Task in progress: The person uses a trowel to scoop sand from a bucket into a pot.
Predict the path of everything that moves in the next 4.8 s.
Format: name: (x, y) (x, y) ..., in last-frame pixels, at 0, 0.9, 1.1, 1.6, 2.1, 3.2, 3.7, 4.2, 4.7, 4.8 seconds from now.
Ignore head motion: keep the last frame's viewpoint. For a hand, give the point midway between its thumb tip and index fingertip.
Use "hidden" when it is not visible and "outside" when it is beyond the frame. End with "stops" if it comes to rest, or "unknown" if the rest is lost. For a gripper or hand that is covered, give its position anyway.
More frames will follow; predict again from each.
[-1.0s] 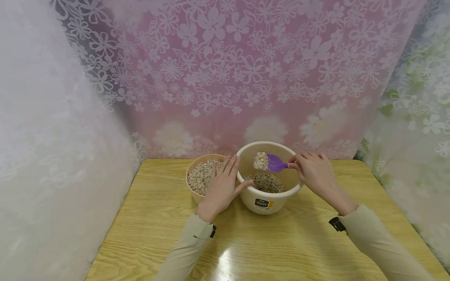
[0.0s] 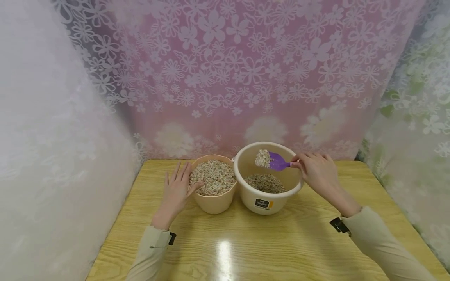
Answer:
purple plastic trowel: (278, 162) (235, 157) (229, 159) (225, 157) (215, 161) (246, 151) (274, 166) (269, 179) (262, 178) (260, 179)
right hand: (295, 163) (250, 155) (245, 157) (246, 145) (237, 154) (267, 149) (291, 162) (285, 172) (279, 168) (276, 168)

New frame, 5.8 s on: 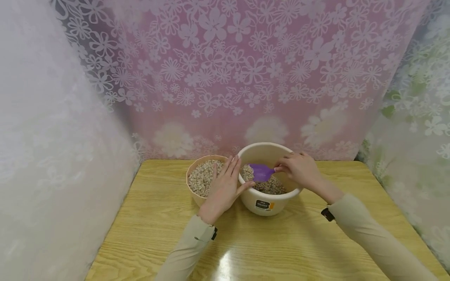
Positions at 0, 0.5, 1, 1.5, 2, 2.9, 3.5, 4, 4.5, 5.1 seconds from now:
purple plastic trowel: (264, 173) (273, 166) (268, 157) (238, 160) (221, 175) (230, 154) (276, 168) (278, 185) (270, 178) (260, 179)
left hand: (251, 170) (251, 170) (221, 167) (200, 178) unknown
right hand: (279, 169) (290, 166) (286, 157) (255, 160) (237, 167) (252, 151) (293, 166) (289, 172) (284, 170) (274, 170)

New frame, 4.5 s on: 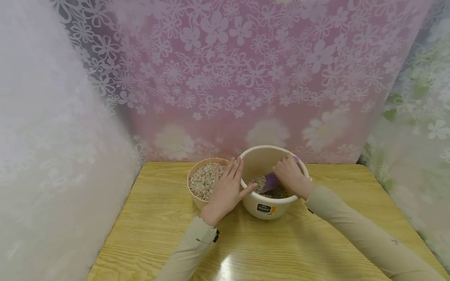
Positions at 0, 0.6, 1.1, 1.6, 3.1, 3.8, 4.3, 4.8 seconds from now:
purple plastic trowel: (271, 181) (262, 182) (261, 186) (263, 180) (280, 165) (243, 163) (228, 164) (231, 151)
right hand: (286, 173) (276, 173) (271, 181) (277, 175) (298, 165) (259, 161) (249, 156) (252, 145)

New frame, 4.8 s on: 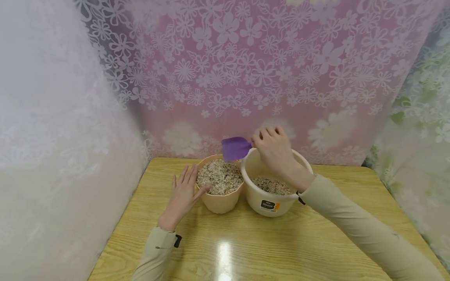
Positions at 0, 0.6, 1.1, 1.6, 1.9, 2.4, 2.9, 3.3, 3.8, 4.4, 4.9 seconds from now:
purple plastic trowel: (238, 148) (282, 163) (282, 174) (282, 181) (273, 183) (272, 184) (266, 185) (267, 181) (273, 169) (285, 168) (286, 168)
left hand: (208, 175) (215, 171) (257, 170) (259, 171) (259, 171) (259, 171) (259, 171) (258, 171) (259, 171) (259, 171) (238, 168)
right hand: (259, 142) (301, 160) (298, 160) (297, 163) (289, 176) (287, 176) (277, 181) (278, 176) (289, 167) (300, 169) (302, 169)

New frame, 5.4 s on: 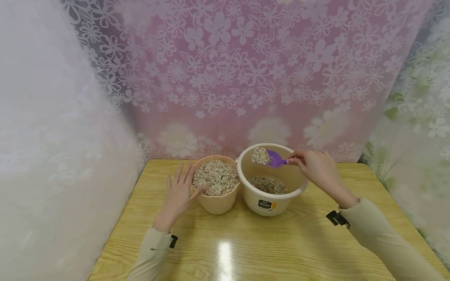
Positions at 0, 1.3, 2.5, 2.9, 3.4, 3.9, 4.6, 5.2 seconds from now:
purple plastic trowel: (276, 160) (227, 152) (226, 157) (222, 164) (228, 154) (257, 150) (271, 175) (265, 184)
right hand: (292, 160) (249, 142) (245, 146) (241, 156) (245, 150) (276, 150) (288, 173) (279, 181)

